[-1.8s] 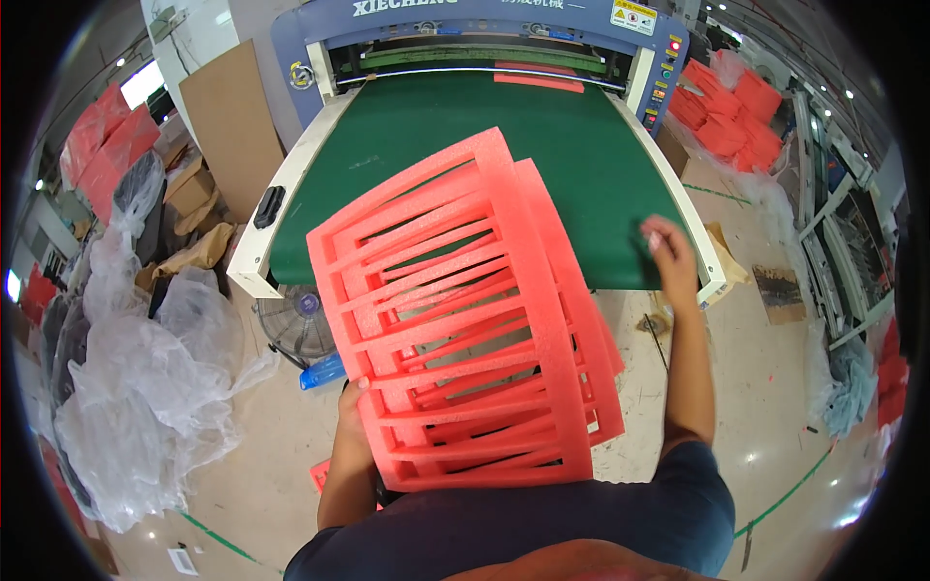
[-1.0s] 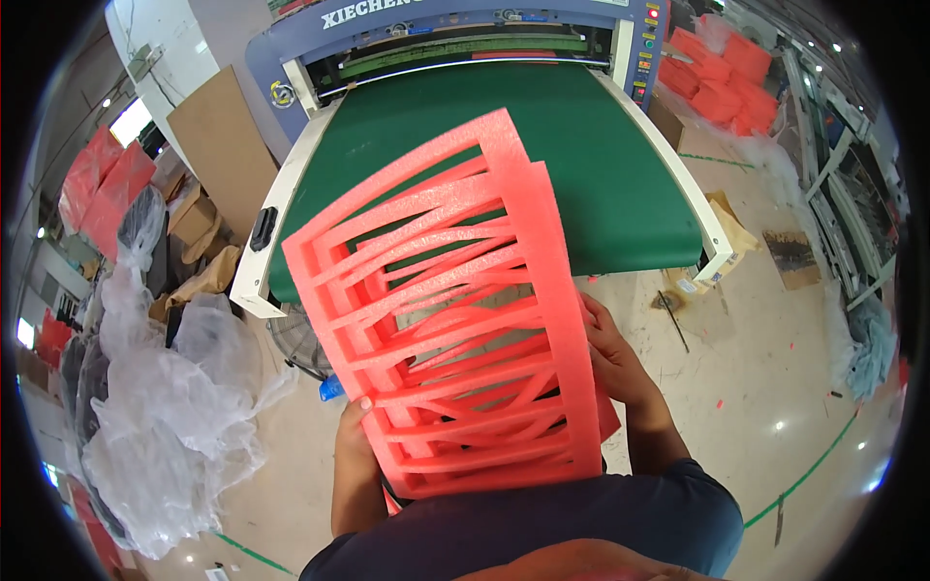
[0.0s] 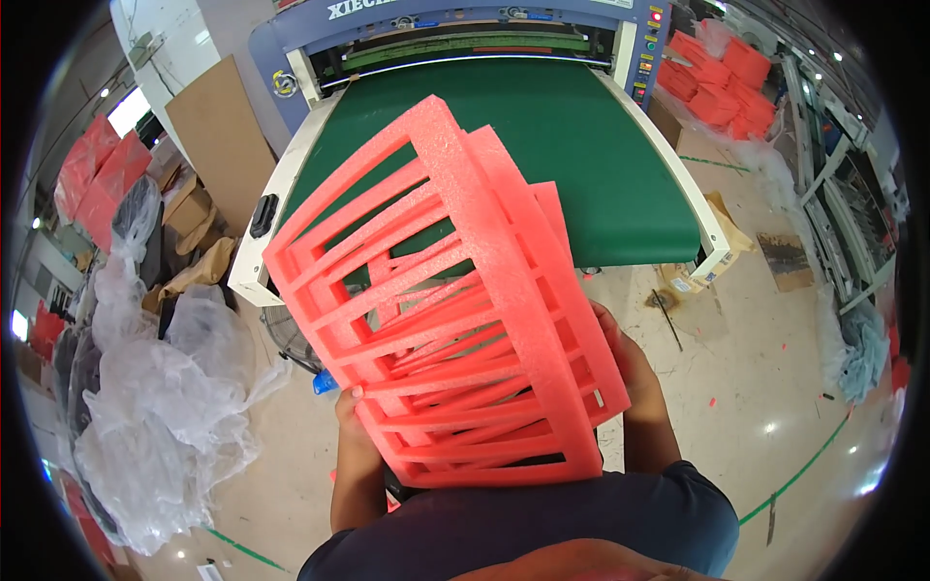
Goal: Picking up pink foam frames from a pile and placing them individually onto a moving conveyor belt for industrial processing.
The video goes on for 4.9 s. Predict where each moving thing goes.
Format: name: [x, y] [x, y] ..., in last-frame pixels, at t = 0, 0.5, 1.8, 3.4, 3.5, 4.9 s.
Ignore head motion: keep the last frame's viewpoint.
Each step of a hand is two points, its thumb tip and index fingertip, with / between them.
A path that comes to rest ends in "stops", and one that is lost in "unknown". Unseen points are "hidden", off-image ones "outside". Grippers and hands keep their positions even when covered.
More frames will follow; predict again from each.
stack of pink foam frames: [436, 308] [439, 307] [448, 319] [479, 314] stops
single pink foam frame: [501, 312] [553, 269] [576, 194] [677, 124] [677, 124] [660, 131]
left hand: [355, 389]/[379, 347] [358, 393]/[379, 350] [362, 388]/[391, 357] [384, 376]/[415, 354] [384, 377]/[414, 354] [392, 377]/[419, 353]
right hand: [608, 326]/[579, 302] [625, 316]/[611, 285] [661, 248]/[671, 214] [697, 180]/[698, 170] stops

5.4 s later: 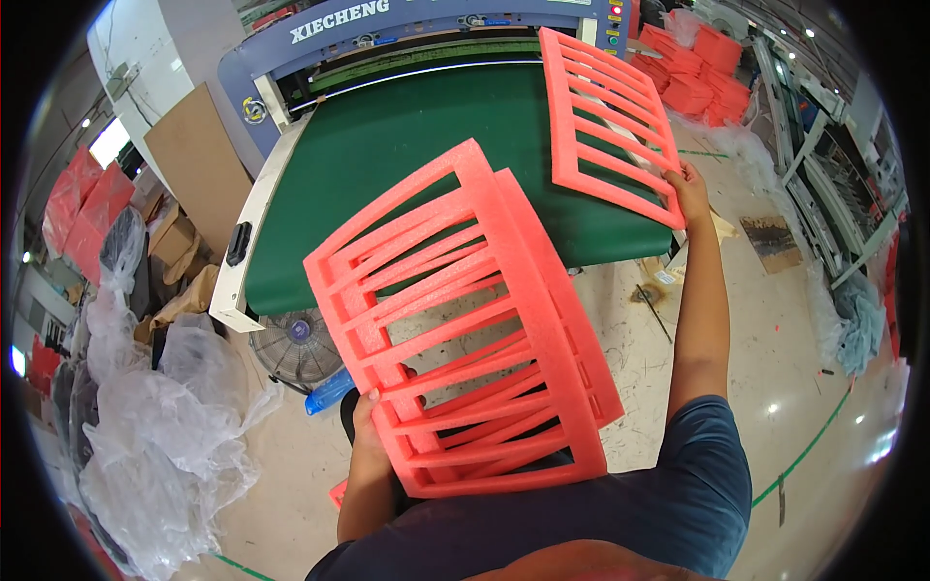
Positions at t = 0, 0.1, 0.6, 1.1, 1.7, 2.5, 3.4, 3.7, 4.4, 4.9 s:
stack of pink foam frames: [458, 331] [458, 331] [457, 332] [449, 326] [439, 319] [421, 335] [447, 337] [450, 343] [477, 339] [466, 333]
single pink foam frame: [612, 128] [612, 128] [610, 129] [601, 131] [584, 160] [523, 109] stops
right hand: [666, 169]/[668, 157] [666, 170]/[667, 158] [665, 169]/[666, 157] [661, 171]/[668, 156] [647, 181]/[649, 161] [642, 163]/[663, 169] [636, 167]/[662, 172] [633, 166]/[660, 171] [620, 172]/[648, 173] [623, 178]/[649, 176]

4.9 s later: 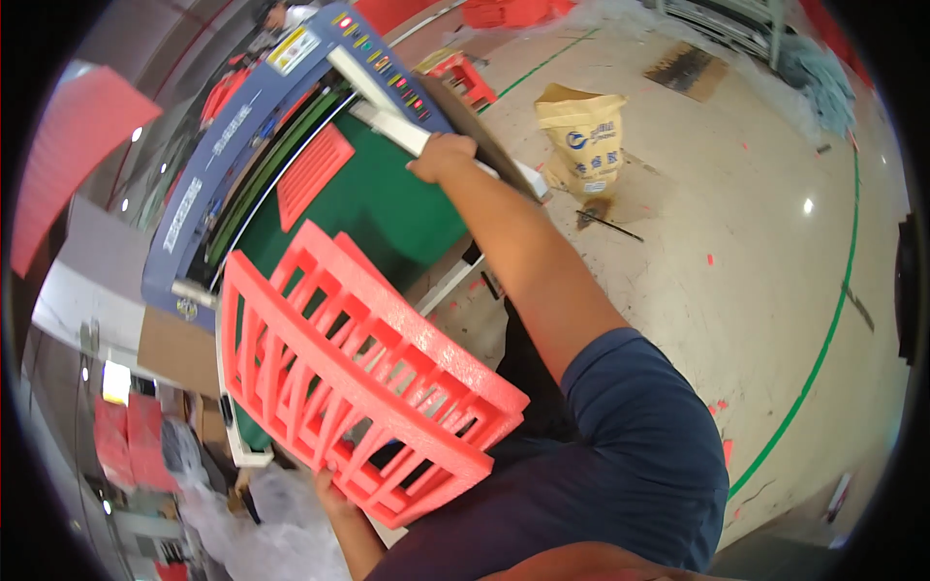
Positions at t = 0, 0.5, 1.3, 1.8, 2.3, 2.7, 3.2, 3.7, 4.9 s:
stack of pink foam frames: [363, 378] [318, 454] [416, 521] [426, 548] [396, 552] [360, 553] [292, 550] [293, 542] hidden
left hand: [332, 467]/[331, 439] [318, 516]/[317, 492] [436, 550]/[435, 542] [448, 560]/[445, 553] unknown
right hand: [409, 169]/[440, 141] [423, 158]/[449, 134] [455, 107]/[472, 109] [450, 115]/[469, 116] [431, 122]/[446, 109] [329, 506]/[288, 475] [341, 555]/[314, 540] [338, 540]/[312, 523] [363, 448]/[366, 451]

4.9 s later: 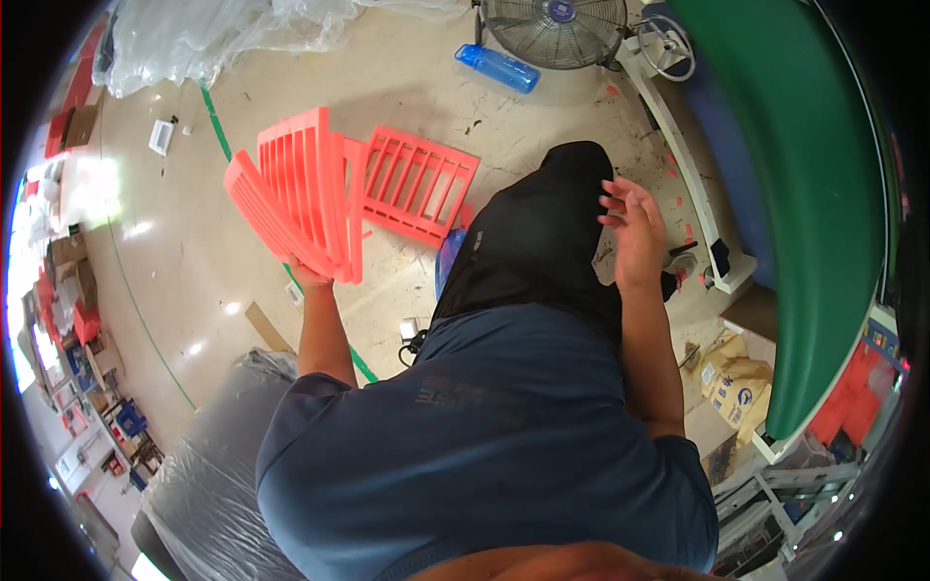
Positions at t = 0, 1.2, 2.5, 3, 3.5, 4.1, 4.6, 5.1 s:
stack of pink foam frames: hidden [429, 146] hidden hidden hidden [528, 209] stops
right hand: [635, 195]/[619, 180] [674, 313]/[689, 311] [547, 537]/[547, 535] [579, 567]/[574, 566] [645, 572]/[640, 570] [753, 533]/[749, 534] [801, 503]/[801, 498] [829, 456]/[827, 456]

